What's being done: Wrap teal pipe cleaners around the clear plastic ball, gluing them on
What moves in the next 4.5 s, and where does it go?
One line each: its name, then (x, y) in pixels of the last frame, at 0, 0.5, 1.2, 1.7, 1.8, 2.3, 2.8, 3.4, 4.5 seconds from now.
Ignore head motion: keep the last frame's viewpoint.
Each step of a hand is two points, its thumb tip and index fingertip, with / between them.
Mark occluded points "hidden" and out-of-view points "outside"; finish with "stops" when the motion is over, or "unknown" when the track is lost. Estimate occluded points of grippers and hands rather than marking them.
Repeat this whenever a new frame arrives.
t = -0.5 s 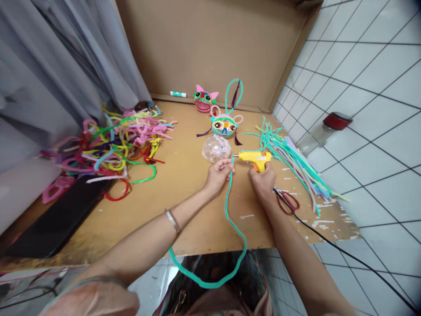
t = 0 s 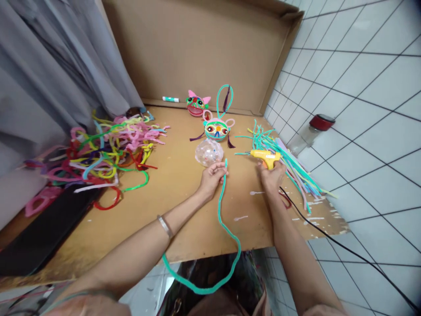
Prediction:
yellow hot glue gun: (268, 157) (266, 164) stops
long teal pipe cleaner: (237, 255) (241, 259) (234, 258) (238, 256) (238, 256) (236, 252) (230, 256) (238, 262) (222, 226)
left hand: (229, 169)/(225, 167) (233, 171)/(228, 171) (230, 166)/(225, 167) (228, 164)/(226, 166) (227, 164)/(226, 164) (225, 164)/(224, 166) (225, 162)/(224, 167) (225, 162)/(223, 169) (220, 166)/(210, 142)
right hand: (259, 163)/(267, 163) (262, 166)/(275, 164) (226, 174)/(229, 167) (230, 166)/(229, 170) (230, 166)/(229, 171) (228, 167)/(229, 175) (226, 169)/(226, 172) (225, 170)/(227, 173) (228, 146)/(232, 147)

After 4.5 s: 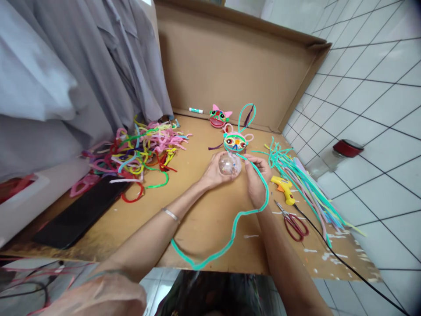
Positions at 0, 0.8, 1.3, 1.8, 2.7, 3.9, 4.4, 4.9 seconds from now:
long teal pipe cleaner: (232, 241) (234, 235) (230, 237) (221, 225) (222, 231) (216, 231) (212, 229) (214, 225)
left hand: (235, 178)/(228, 154) (228, 166)/(215, 153) (228, 167)/(214, 153) unknown
right hand: (247, 161)/(250, 162) (256, 166)/(258, 169) (252, 167)/(249, 164) (238, 170)/(246, 159) (235, 172)/(246, 161) (238, 168)/(247, 162) (239, 167)/(248, 163) (244, 165)/(249, 164)

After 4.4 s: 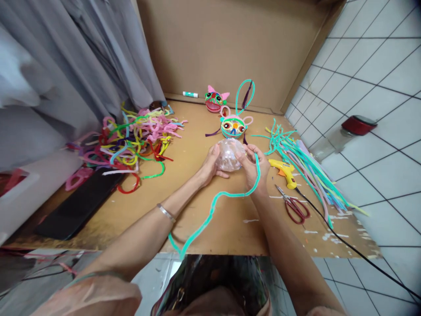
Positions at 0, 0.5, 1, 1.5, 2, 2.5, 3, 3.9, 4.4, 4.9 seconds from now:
long teal pipe cleaner: (211, 216) (213, 212) (218, 214) (221, 215) (225, 219) (223, 217) (219, 214) (233, 217) (227, 217) (227, 216)
left hand: (219, 144)/(226, 144) (230, 154)/(227, 146) (240, 170)/(224, 140) (241, 169)/(223, 138) (238, 165)/(223, 137) (238, 171)/(228, 139) (228, 157)/(222, 137) (241, 179)/(228, 146) stops
right hand: (237, 153)/(247, 148) (242, 150)/(248, 149) (243, 151)/(250, 147) (241, 153)/(250, 146) (237, 156)/(245, 147) (236, 155)/(248, 146) (232, 160)/(244, 142) (256, 146)/(246, 142) (246, 151)/(248, 142) (247, 152)/(250, 142)

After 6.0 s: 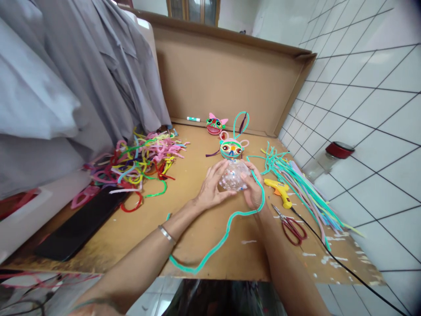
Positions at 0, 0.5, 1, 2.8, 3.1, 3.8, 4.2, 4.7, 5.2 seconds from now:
long teal pipe cleaner: (226, 236) (229, 233) (227, 235) (212, 229) (214, 224) (217, 224) (213, 220) (211, 219) (213, 225)
clear plastic ball: (234, 176) (231, 175) (230, 174) (228, 179) (231, 178) (227, 176) (226, 177) (227, 177) (224, 172)
left hand: (237, 196)/(229, 161) (234, 189)/(226, 161) (224, 173)/(230, 166) unknown
right hand: (242, 173)/(245, 164) (249, 167)/(241, 163) (243, 171)/(242, 161) (233, 174)/(235, 168) (238, 170)/(238, 170) (244, 165)/(232, 173) (236, 169)/(233, 176) (235, 170)/(232, 174) (235, 174)/(236, 167)

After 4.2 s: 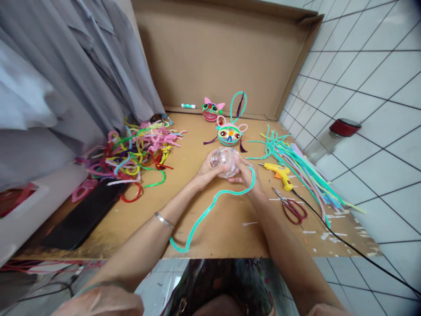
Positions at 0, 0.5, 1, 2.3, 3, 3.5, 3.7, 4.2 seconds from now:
long teal pipe cleaner: (212, 205) (211, 205) (213, 210) (215, 220) (201, 197) (205, 210) (205, 212) (206, 208)
clear plastic ball: (224, 162) (225, 163) (222, 158) (218, 152) (235, 157) (226, 164) (225, 167) (224, 168)
left hand: (228, 166)/(223, 151) (230, 167)/(222, 151) (229, 172)/(219, 144) (230, 166)/(206, 143) (225, 165)/(225, 156) (224, 172)/(224, 145) (225, 176)/(226, 145) (226, 174)/(227, 152)
right hand: (233, 154)/(231, 162) (232, 155)/(231, 160) (232, 159)/(234, 152) (239, 154)/(241, 154) (229, 159)/(242, 148) (226, 169)/(231, 153) (225, 171)/(230, 155) (226, 170)/(228, 155)

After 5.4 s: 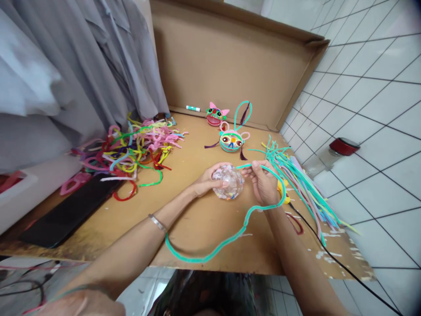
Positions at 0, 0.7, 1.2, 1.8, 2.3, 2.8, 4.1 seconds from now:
long teal pipe cleaner: (243, 230) (237, 234) (231, 225) (238, 235) (241, 231) (251, 233) (235, 252)
right hand: (253, 160)/(254, 166) (255, 165)/(249, 160) (258, 165)/(251, 161) (251, 167)/(251, 164) (255, 165)/(255, 167) (252, 167)/(254, 172) (247, 169)/(250, 170)

